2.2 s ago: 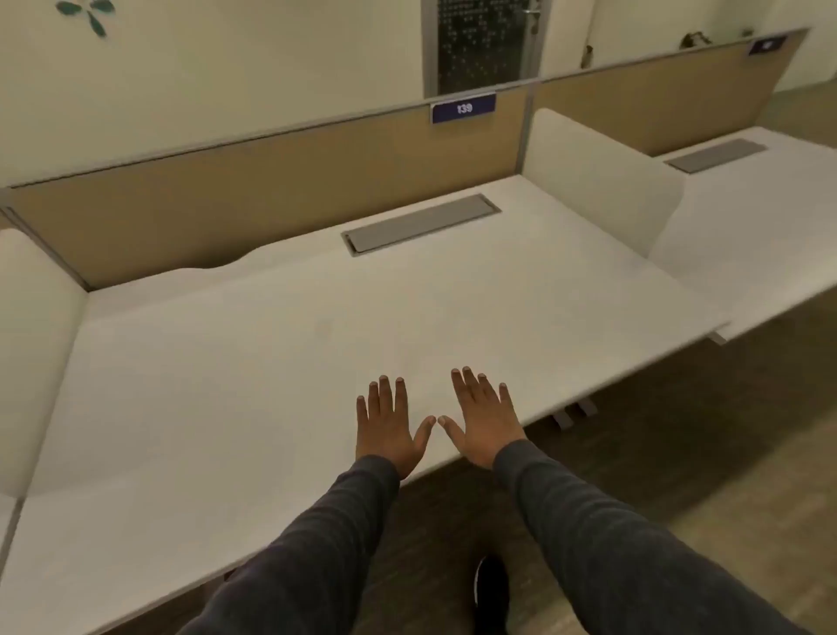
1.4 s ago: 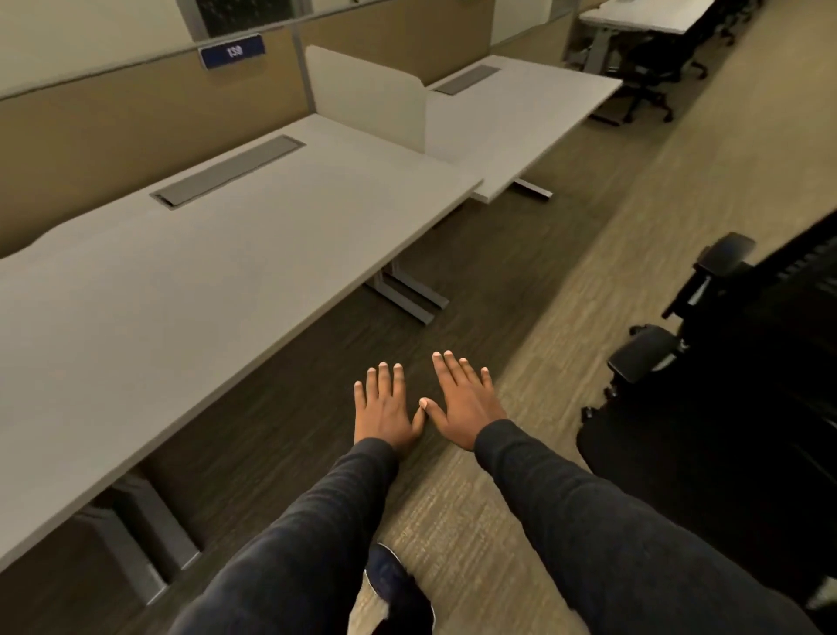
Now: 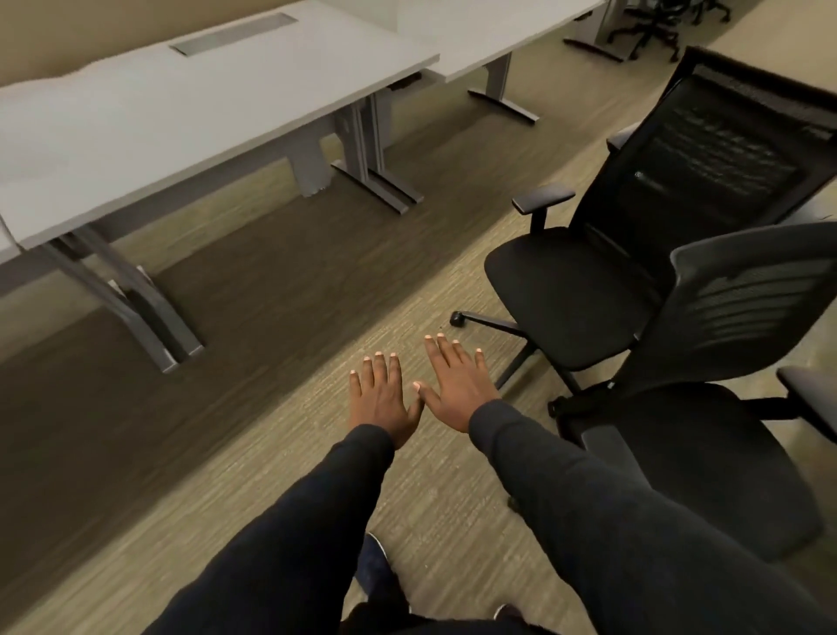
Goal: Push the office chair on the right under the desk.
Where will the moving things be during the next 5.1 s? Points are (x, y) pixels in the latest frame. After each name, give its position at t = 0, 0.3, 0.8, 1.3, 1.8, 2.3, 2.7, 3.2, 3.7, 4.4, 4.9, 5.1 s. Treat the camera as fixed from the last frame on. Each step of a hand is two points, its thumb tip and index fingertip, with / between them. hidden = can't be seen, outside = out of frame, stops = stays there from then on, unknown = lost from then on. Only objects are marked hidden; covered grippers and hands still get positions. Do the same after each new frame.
black mesh-back office chair: (700, 399) (700, 399) (700, 399) (700, 399) (700, 399) (700, 399) (700, 399) (686, 386) (678, 396) (672, 453) (712, 479) (722, 493)
left hand: (419, 387)/(391, 354) (511, 448)/(475, 411) (576, 527)/(522, 480) outside outside/(676, 619) (822, 451)/(760, 413) (816, 333)/(767, 296) (737, 268)/(701, 232) (716, 289)/(679, 263) (717, 417)/(671, 395) (797, 559)/(756, 547) outside/(809, 620)
right hand: (416, 380)/(430, 335) (505, 443)/(510, 390) (567, 515)/(565, 454) outside/(635, 599) outside/(755, 561) outside outside (788, 261)/(800, 222) (748, 280)/(741, 248) (704, 389)/(686, 349) (756, 498)/(755, 475) (807, 584)/(793, 543)

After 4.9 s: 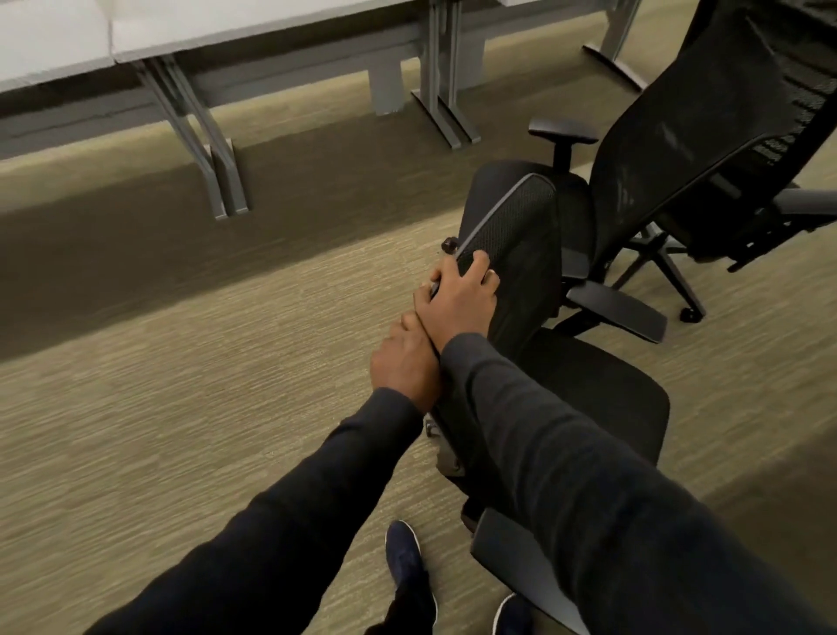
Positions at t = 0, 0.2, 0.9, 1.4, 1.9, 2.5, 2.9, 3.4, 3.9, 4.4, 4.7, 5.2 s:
black mesh-back office chair: (536, 386) (539, 401) (556, 467) (545, 493) (467, 492) (307, 475) (240, 417) (188, 318) (126, 235) (41, 186) (9, 170) outside
left hand: (438, 347)/(412, 328) (437, 399)/(409, 373) (496, 404)/(480, 385) (462, 438)/(433, 443) (375, 414)/(353, 425) (191, 372)/(175, 384) (103, 336)/(95, 350) (58, 261)/(56, 275) (14, 191)/(12, 209) outside outside outside
right hand: (427, 292)/(441, 281) (415, 346)/(429, 323) (467, 552)/(469, 468) (460, 634)/(462, 512) (323, 608)/(345, 488) (73, 542)/(122, 434) (1, 483)/(39, 386) (10, 357)/(14, 289) outside outside outside outside

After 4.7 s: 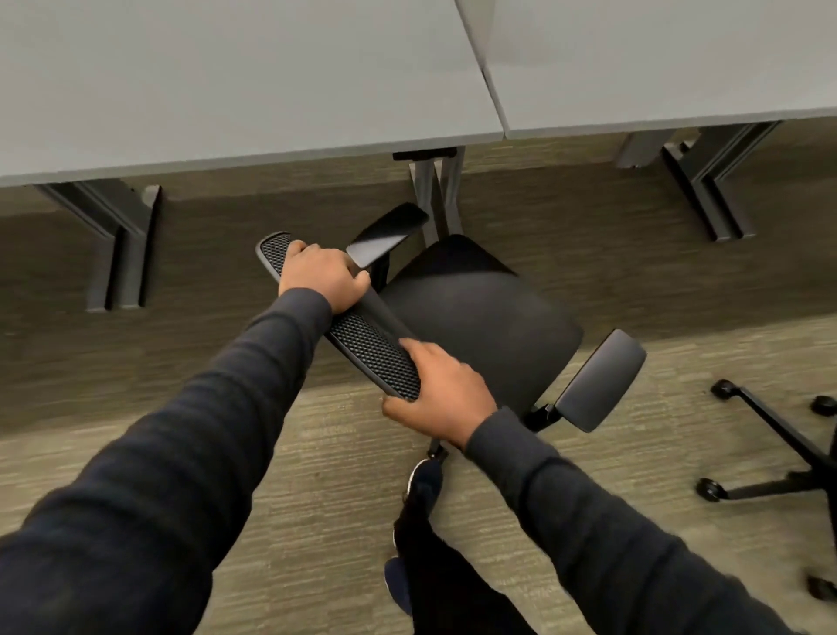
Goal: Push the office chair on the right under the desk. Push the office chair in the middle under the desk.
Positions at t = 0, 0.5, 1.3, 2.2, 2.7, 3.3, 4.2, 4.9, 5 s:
black mesh-back office chair: (438, 334) (342, 252) (252, 196) (252, 198) (228, 178) (262, 167) (293, 223) stops
left hand: (366, 269)/(347, 280) (278, 195)/(260, 210) (220, 144)/(197, 168) (239, 182)/(204, 201) (219, 139)/(192, 168) (269, 141)/(253, 137) (414, 200)/(403, 146) (657, 321)/(640, 267) (685, 329)/(666, 277)
right hand: (385, 398)/(400, 333) (277, 309)/(306, 282) (248, 225)/(266, 193) (260, 239)/(274, 207) (259, 206)/(273, 180) (315, 154)/(322, 131) (425, 220)/(451, 169) (667, 332)/(704, 299) (694, 339)/(730, 306)

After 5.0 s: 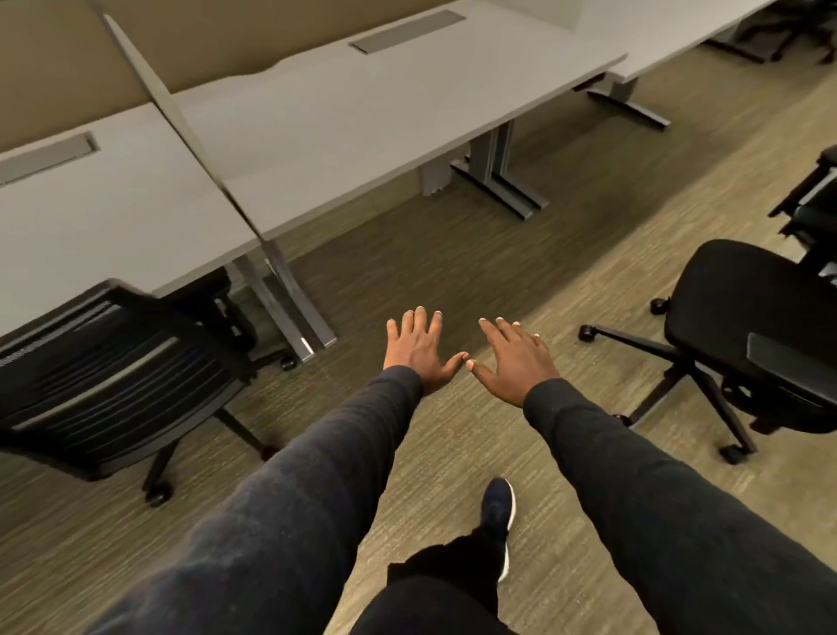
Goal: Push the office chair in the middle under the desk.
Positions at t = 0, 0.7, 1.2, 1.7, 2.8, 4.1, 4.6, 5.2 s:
black mesh-back office chair: (758, 340) (758, 340) (758, 340) outside outside (631, 228) (571, 184) (527, 166)
left hand: (463, 352)/(434, 312) (655, 327)/(616, 296) outside/(821, 347) outside outside (815, 144)/(778, 141) (695, 95)/(668, 97) (611, 61)/(579, 70)
right hand: (468, 360)/(484, 317) (660, 331)/(665, 297) outside outside outside (808, 106)/(799, 124) (714, 74)/(693, 62) (618, 53)/(606, 44)

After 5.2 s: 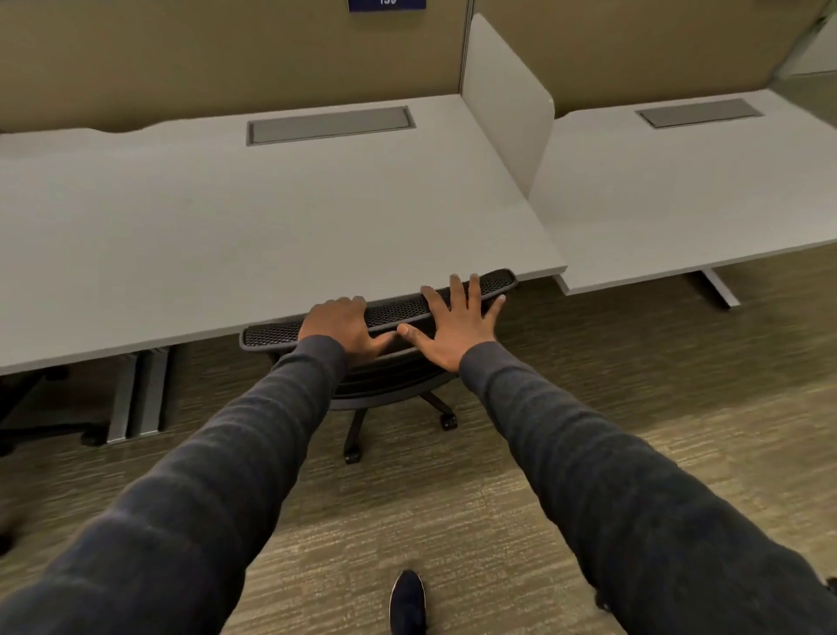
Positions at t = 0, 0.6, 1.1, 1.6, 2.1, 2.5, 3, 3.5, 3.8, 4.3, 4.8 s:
black mesh-back office chair: (386, 354) (380, 351) (354, 323) stops
left hand: (398, 329)/(359, 315) (398, 325)/(356, 302) (470, 424)/(448, 355) outside/(730, 605) outside outside outside outside outside outside outside
right hand: (401, 327)/(428, 288) (410, 342)/(430, 291) (462, 441)/(485, 383) outside outside outside outside outside outside outside outside

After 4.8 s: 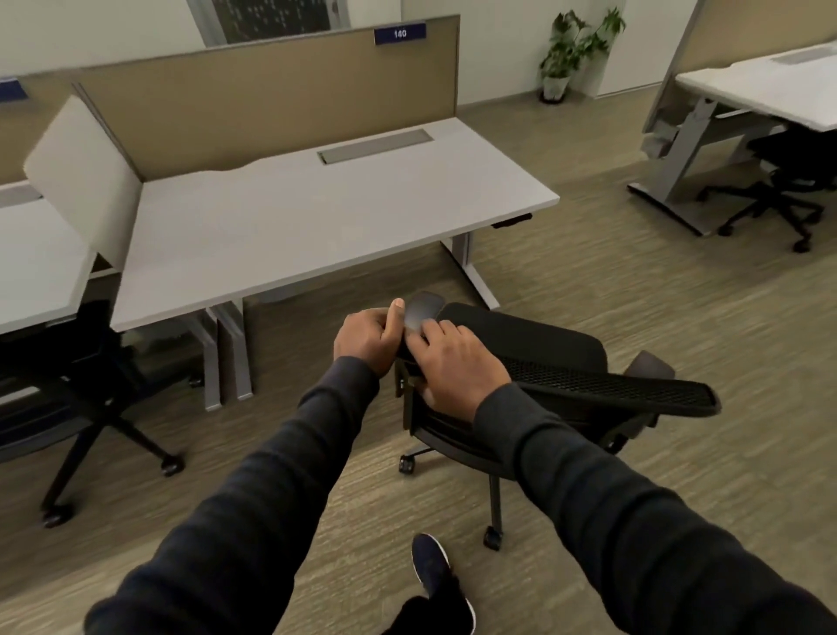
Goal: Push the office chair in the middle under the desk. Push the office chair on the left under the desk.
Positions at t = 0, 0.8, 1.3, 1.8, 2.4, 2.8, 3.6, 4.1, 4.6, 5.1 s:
black mesh-back office chair: (530, 386) (480, 279) (473, 271) (456, 287) (405, 298) (406, 291) (422, 275) (419, 268) stops
left hand: (401, 300)/(402, 341) (436, 201)/(421, 225) (398, 188)/(386, 213) (385, 200)/(373, 223) (302, 185)/(293, 212) (319, 177)/(311, 204) (322, 210)/(308, 206) (221, 343)/(215, 309) (55, 460)/(69, 411) outside
right hand: (423, 380)/(414, 336) (448, 244)/(445, 217) (410, 223)/(413, 205) (426, 236)/(441, 218) (349, 226)/(368, 215) (359, 212)/(374, 199) (338, 250)/(358, 207) (233, 353)/(275, 311) (65, 465)/(123, 413) outside

